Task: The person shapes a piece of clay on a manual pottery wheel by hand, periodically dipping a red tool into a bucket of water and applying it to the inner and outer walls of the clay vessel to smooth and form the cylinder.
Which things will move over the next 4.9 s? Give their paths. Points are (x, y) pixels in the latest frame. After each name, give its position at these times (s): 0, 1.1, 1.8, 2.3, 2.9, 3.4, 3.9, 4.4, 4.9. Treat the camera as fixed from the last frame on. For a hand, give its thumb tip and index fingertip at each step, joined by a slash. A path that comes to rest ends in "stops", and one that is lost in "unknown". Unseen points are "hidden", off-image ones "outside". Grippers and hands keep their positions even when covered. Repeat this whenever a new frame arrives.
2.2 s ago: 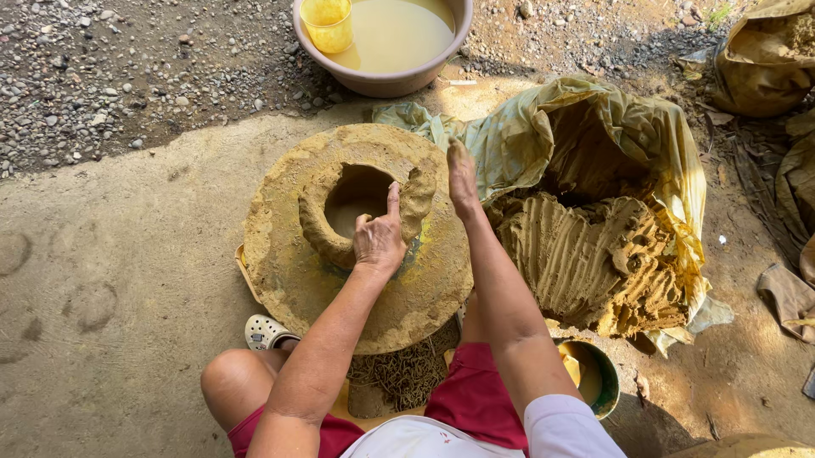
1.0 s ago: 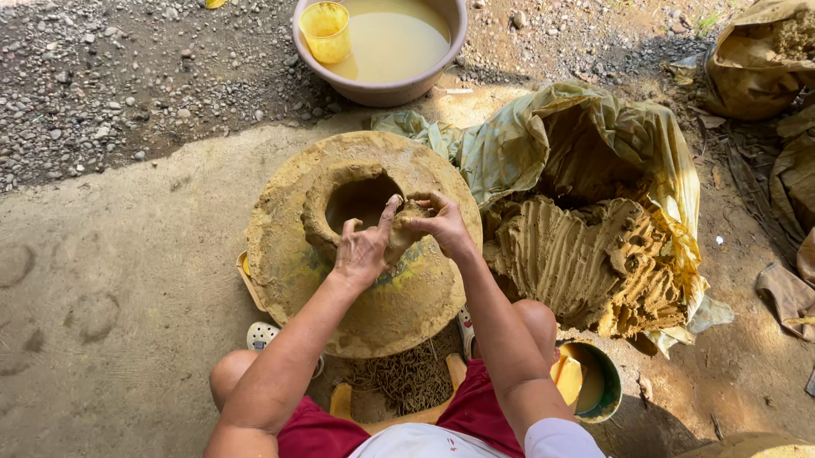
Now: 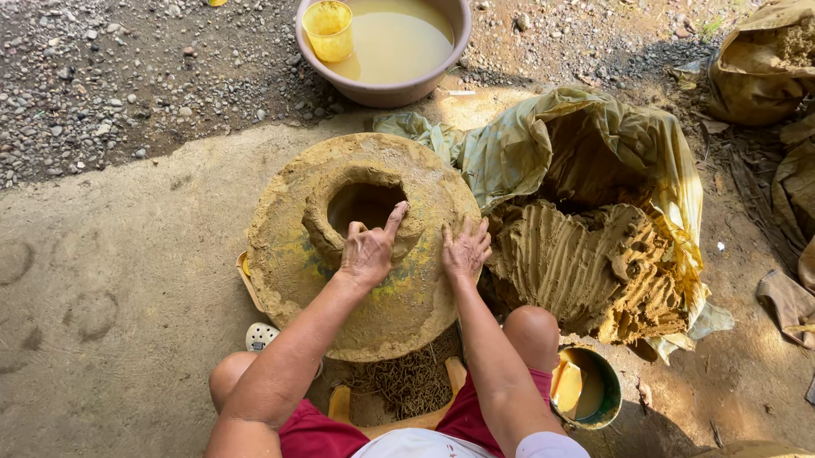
left hand: (378, 249)/(400, 201) (381, 245)/(402, 199) (406, 281)/(395, 192) (405, 282)/(397, 198) (408, 271)/(398, 184) (405, 262)/(397, 190) (436, 250)/(416, 185) (395, 225)/(383, 171) (384, 224)/(384, 226)
right hand: (444, 231)/(470, 218) (447, 227)/(475, 212) (451, 242)/(482, 231) (446, 243)/(479, 231) (449, 244)/(481, 230) (450, 254)/(484, 243) (447, 254)/(482, 242) (443, 211)/(450, 202) (425, 240)/(420, 223)

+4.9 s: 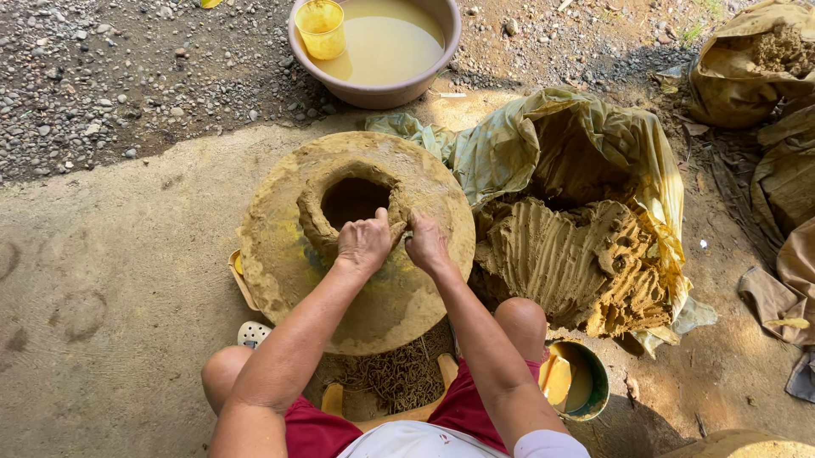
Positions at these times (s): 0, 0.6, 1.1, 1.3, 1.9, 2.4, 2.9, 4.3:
left hand: (377, 223)/(377, 225) (379, 224)/(358, 198) (383, 243)/(371, 223) (375, 234)/(375, 224) (357, 254)/(349, 224) (374, 242)/(368, 240) (378, 259)/(365, 233) (392, 248)/(385, 237)
right hand: (417, 239)/(412, 222) (397, 272)/(398, 272) (418, 235)/(411, 227) (403, 261)/(398, 253) (427, 231)/(428, 227) (408, 257)/(416, 236) (417, 233)/(418, 207) (357, 305)/(360, 291)

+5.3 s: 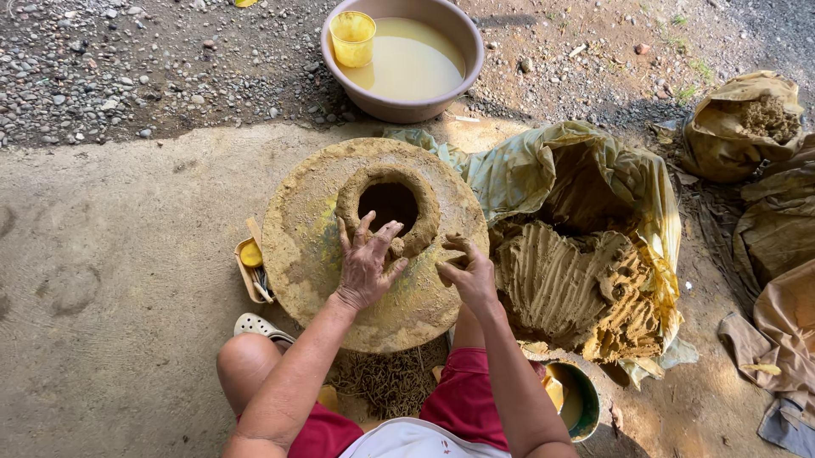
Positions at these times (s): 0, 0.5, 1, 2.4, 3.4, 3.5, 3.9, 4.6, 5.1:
left hand: (405, 256)/(399, 231) (384, 231)/(357, 203) (398, 254)/(387, 239) (388, 234)/(360, 204) (408, 266)/(411, 203) (412, 259)/(411, 201) (419, 242)/(411, 197) (420, 210)/(387, 160) (354, 202)/(319, 183)
right hand: (439, 264)/(447, 240) (417, 278)/(428, 242) (405, 255)/(410, 223) (421, 264)/(424, 247) (446, 263)/(478, 265) (446, 259)/(478, 261) (447, 228)/(445, 200) (340, 330)/(349, 339) (447, 226)/(455, 208)

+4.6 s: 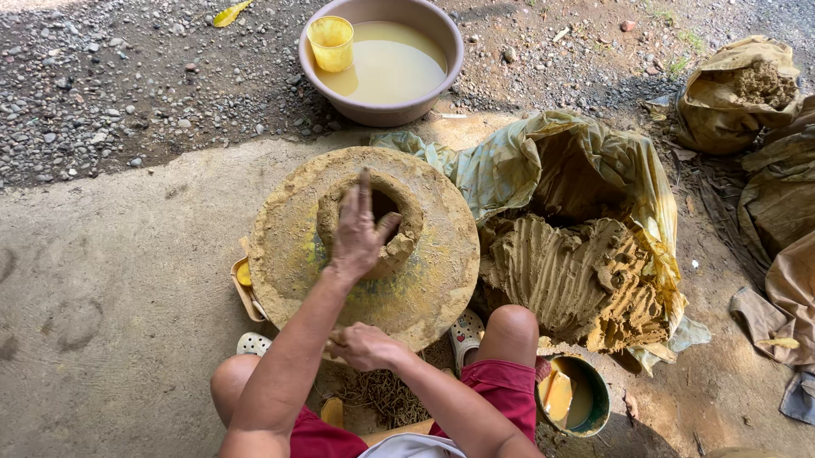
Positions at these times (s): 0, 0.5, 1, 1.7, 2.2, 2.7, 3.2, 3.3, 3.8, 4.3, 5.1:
left hand: (401, 215)/(363, 169) (336, 212)/(301, 196) (333, 205)/(299, 194) (376, 195)/(368, 175) (375, 191)/(394, 156) (373, 194)/(390, 158) (372, 194)/(392, 149) (372, 184)/(399, 152) (376, 191)/(399, 158) (365, 184)/(390, 153) (377, 181)/(400, 140)
right hand: (333, 341)/(343, 349) (428, 230)/(436, 210) (455, 222)/(452, 204) (438, 273)/(461, 253) (440, 262)/(451, 258) (438, 277)/(448, 263) (439, 276)/(451, 256) (438, 272)/(449, 254) (439, 275)/(450, 262) (439, 275)/(455, 259) (442, 273)/(456, 261)

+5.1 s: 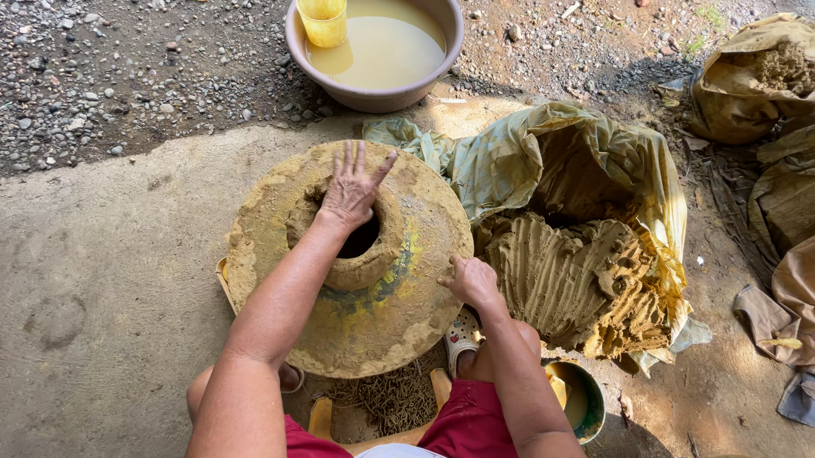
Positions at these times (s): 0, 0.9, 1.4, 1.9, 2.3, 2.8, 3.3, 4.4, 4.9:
left hand: (368, 186)/(391, 144) (361, 180)/(388, 155) (364, 201)/(387, 154) (361, 193)/(382, 149) (371, 176)/(386, 141) (364, 177)/(391, 149) (363, 185)/(385, 148) (367, 208)/(373, 148) (376, 195)/(378, 147)
right hand: (439, 283)/(455, 268) (438, 270)/(452, 246) (441, 268)/(455, 250) (445, 272)/(460, 257) (441, 280)/(458, 261) (440, 273)/(454, 251) (445, 277)/(461, 263) (442, 271)/(457, 254) (442, 279)/(458, 265)

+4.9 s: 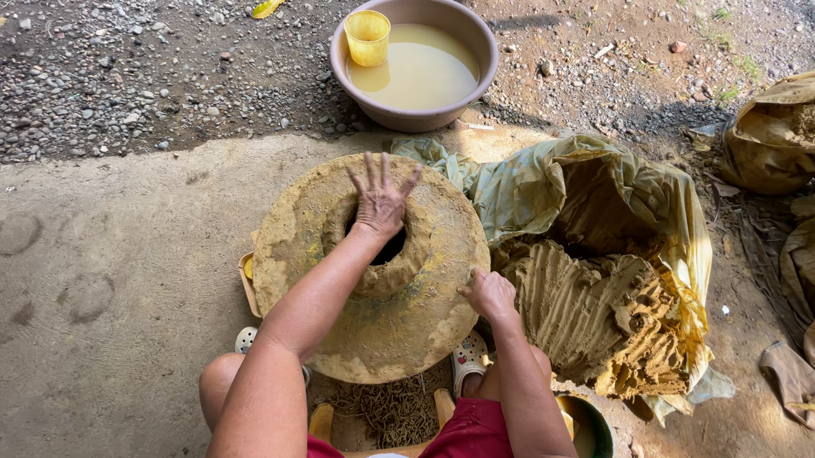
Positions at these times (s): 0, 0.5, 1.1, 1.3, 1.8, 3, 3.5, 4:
left hand: (402, 204)/(410, 157) (394, 192)/(417, 170) (387, 194)/(415, 169) (387, 195)/(414, 159) (383, 189)/(413, 163) (381, 187)/(402, 156) (363, 188)/(387, 143) (348, 173)/(327, 151)
right hand: (459, 292)/(475, 280) (457, 289)/(472, 278) (461, 288)/(475, 278) (460, 290)/(474, 278) (464, 288)/(477, 277) (459, 283)/(473, 272) (458, 282)/(472, 264) (447, 291)/(468, 265)

